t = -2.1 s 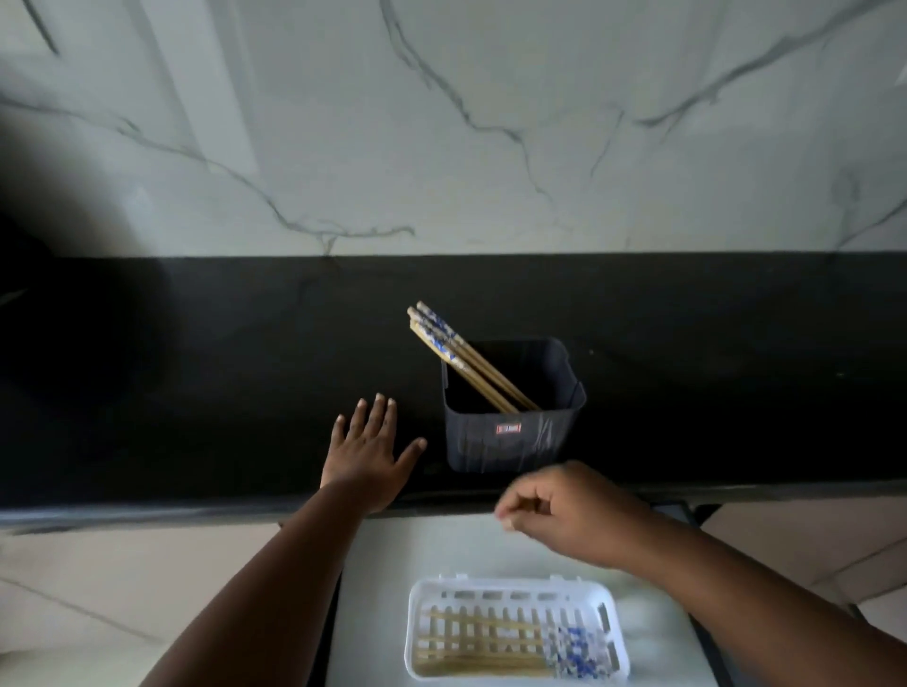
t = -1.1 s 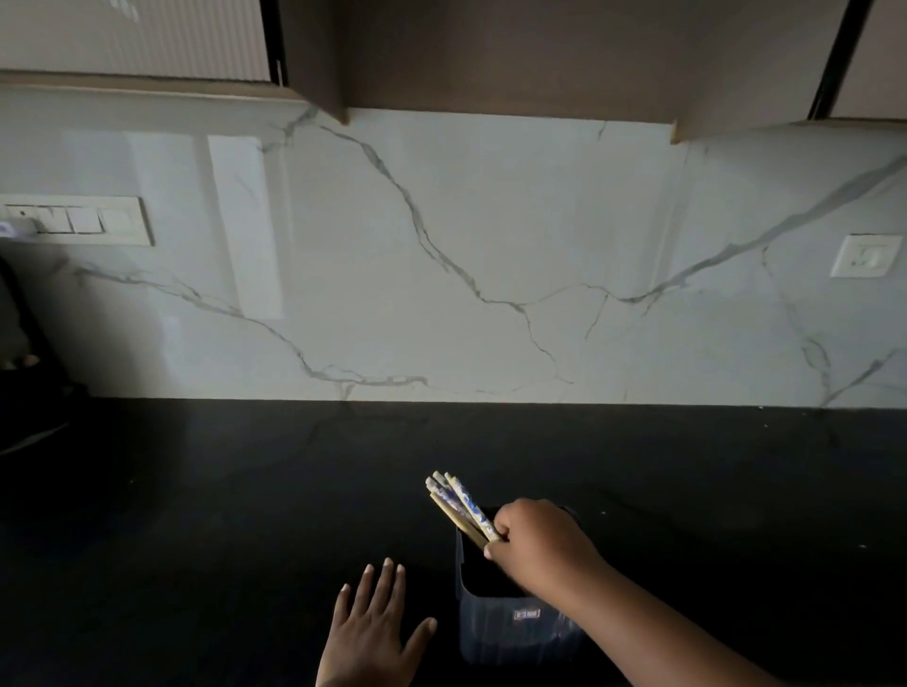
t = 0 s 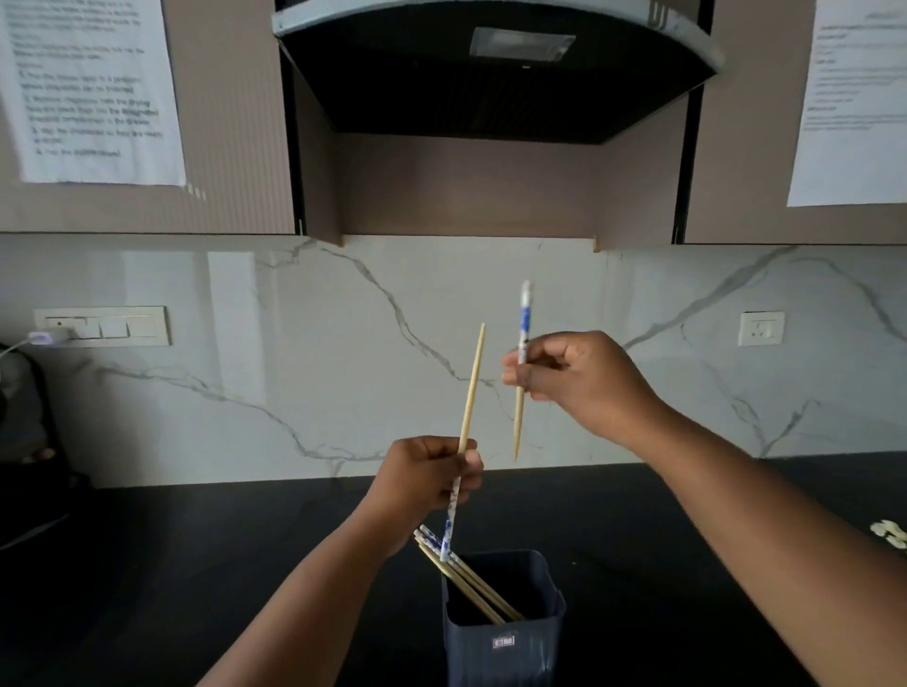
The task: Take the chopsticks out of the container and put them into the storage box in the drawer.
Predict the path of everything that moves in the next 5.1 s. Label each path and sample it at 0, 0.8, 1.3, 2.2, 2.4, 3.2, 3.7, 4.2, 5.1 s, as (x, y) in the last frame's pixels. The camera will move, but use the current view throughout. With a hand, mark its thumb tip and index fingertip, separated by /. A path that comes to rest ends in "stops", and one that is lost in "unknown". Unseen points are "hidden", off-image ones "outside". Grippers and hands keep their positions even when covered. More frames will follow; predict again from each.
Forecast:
pair of wooden chopsticks with blue-white ends: (493, 404) (486, 504) (469, 505) (498, 525) (501, 569) outside outside outside hidden
left hand: (477, 458)/(479, 453) (498, 501)/(511, 511) (475, 489)/(482, 494) (509, 536)/(511, 539) (512, 581)/(515, 587) (408, 681)/(374, 638) (408, 682)/(375, 638) (408, 682)/(375, 639) (411, 684)/(381, 633)
right hand: (505, 370)/(501, 364) (487, 510)/(470, 505) (481, 628)/(493, 531) (510, 610)/(505, 603) (520, 667)/(512, 662) outside outside outside (474, 604)/(483, 600)

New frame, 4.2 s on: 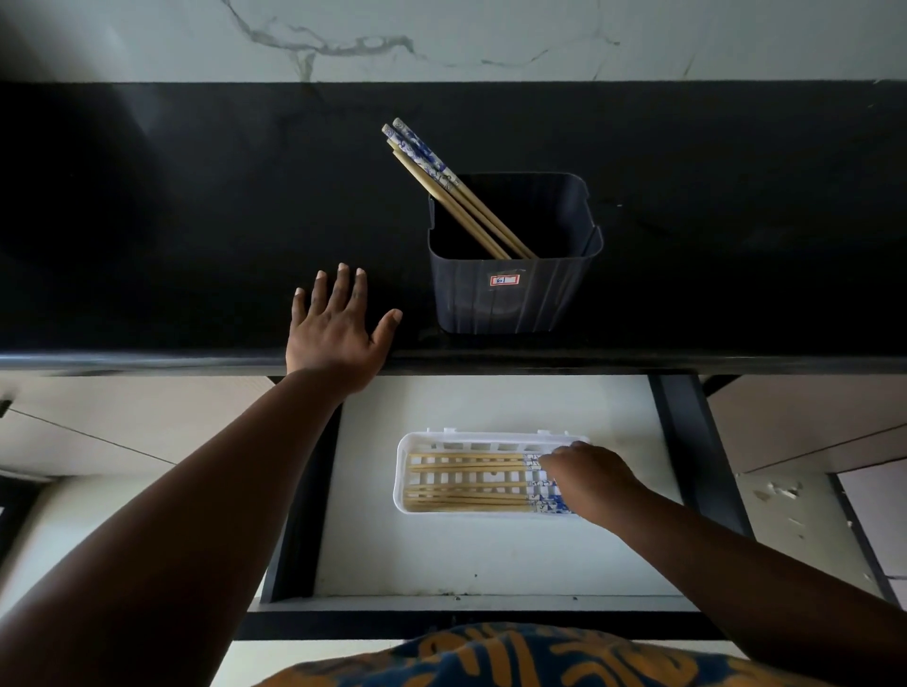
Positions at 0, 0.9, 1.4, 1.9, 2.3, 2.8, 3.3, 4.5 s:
pair of wooden chopsticks with blue-white ends: hidden (466, 212) (506, 37) (463, 40) (444, 128) (441, 155) (475, 396) (487, 460)
left hand: (392, 310)/(357, 269) (389, 313)/(363, 263) (386, 292)/(366, 254) outside outside (451, 14)/(455, 32) (359, 216)/(358, 224) (400, 306)/(372, 254)
right hand: (579, 474)/(559, 475) (473, 238)/(486, 234) (485, 45)/(500, 69) outside/(461, 11) (434, 90)/(450, 94) (426, 159)/(439, 156) (474, 412)/(485, 417) (514, 459)/(519, 463)

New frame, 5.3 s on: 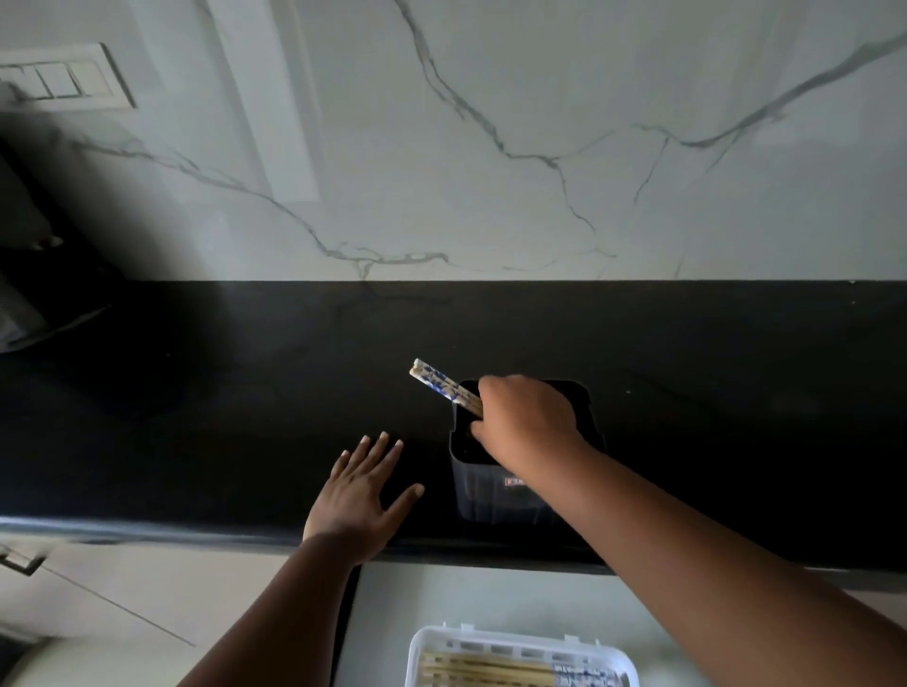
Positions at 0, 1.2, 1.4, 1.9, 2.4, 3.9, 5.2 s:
pair of wooden chopsticks with blue-white ends: (475, 405) (481, 319) (427, 359) (319, 315) (390, 408) outside hidden
single wooden chopstick with blue-white end: hidden (475, 420) (475, 420) (475, 420) (475, 420) (475, 420) (466, 394)
left hand: (417, 486)/(399, 433) (396, 401)/(389, 347) (403, 374)/(412, 289) (318, 283)/(330, 268) (396, 340)/(408, 347) (397, 475)/(382, 428) (397, 473)/(383, 425)
right hand: (476, 412)/(486, 402) (514, 273)/(506, 289) (468, 315)/(462, 334) (365, 341)/(403, 391) (368, 433)/(380, 424) outside (437, 396)/(449, 383)

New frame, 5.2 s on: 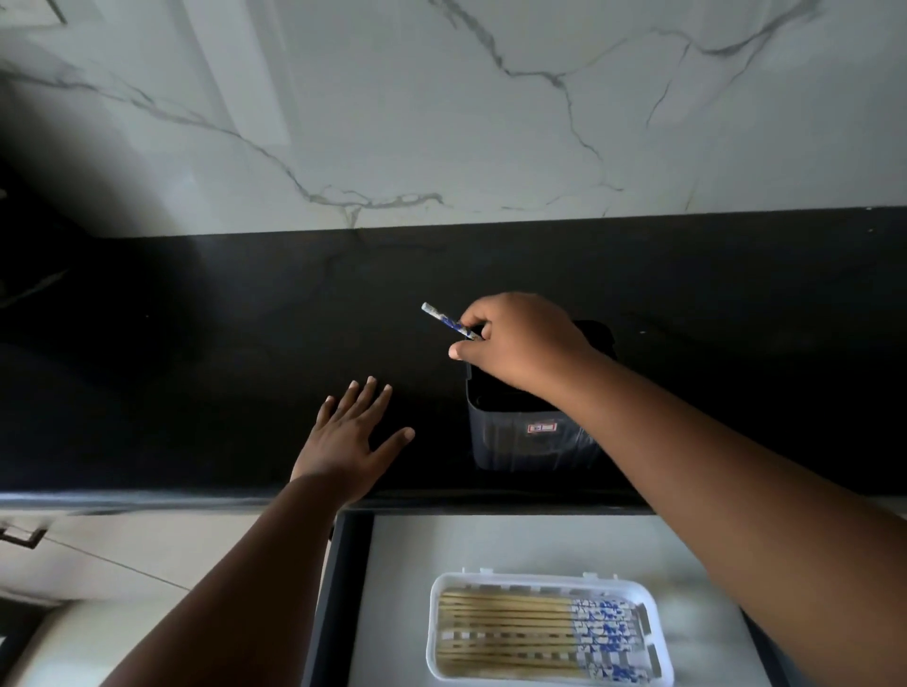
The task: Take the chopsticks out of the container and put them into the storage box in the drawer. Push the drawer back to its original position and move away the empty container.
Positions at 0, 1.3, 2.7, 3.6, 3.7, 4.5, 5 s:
single wooden chopstick with blue-white end: (479, 340) (581, 160) (529, 640) hidden hidden hidden hidden
kitchen drawer with black handle: (546, 606) (546, 606) (546, 606) (546, 606) (546, 606) outside (560, 572)
left hand: (408, 427)/(388, 379) (609, 56)/(602, 65) (434, 435)/(396, 392) (458, 522)/(408, 458) (470, 634)/(418, 543) outside (420, 650)/(382, 567)
right hand: (449, 343)/(460, 328) (688, 233)/(695, 276) (564, 638)/(562, 653) outside outside outside (590, 672)/(600, 564)

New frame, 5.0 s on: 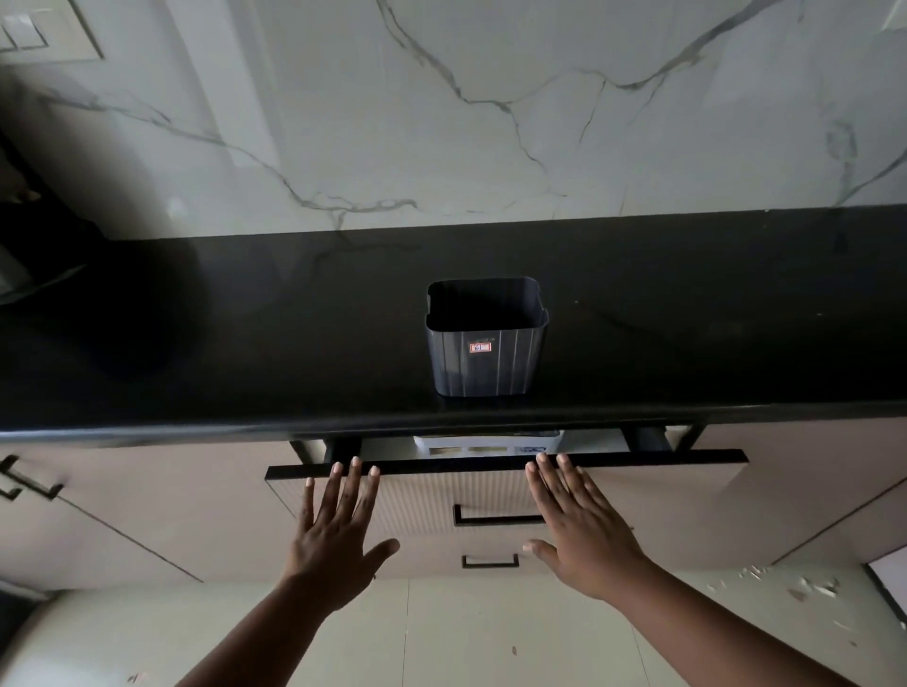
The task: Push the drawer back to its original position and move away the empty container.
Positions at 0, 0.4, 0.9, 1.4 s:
kitchen drawer with black handle: (503, 470) (493, 449) hidden hidden
dark plastic container: (485, 337) (485, 337) (482, 304) (480, 280)
left hand: (393, 535)/(363, 482) (415, 456)/(391, 397) (428, 259)/(468, 275) (432, 224)/(434, 241)
right hand: (526, 545)/(536, 469) (523, 497)/(534, 434) (531, 260)/(503, 278) (520, 216)/(519, 231)

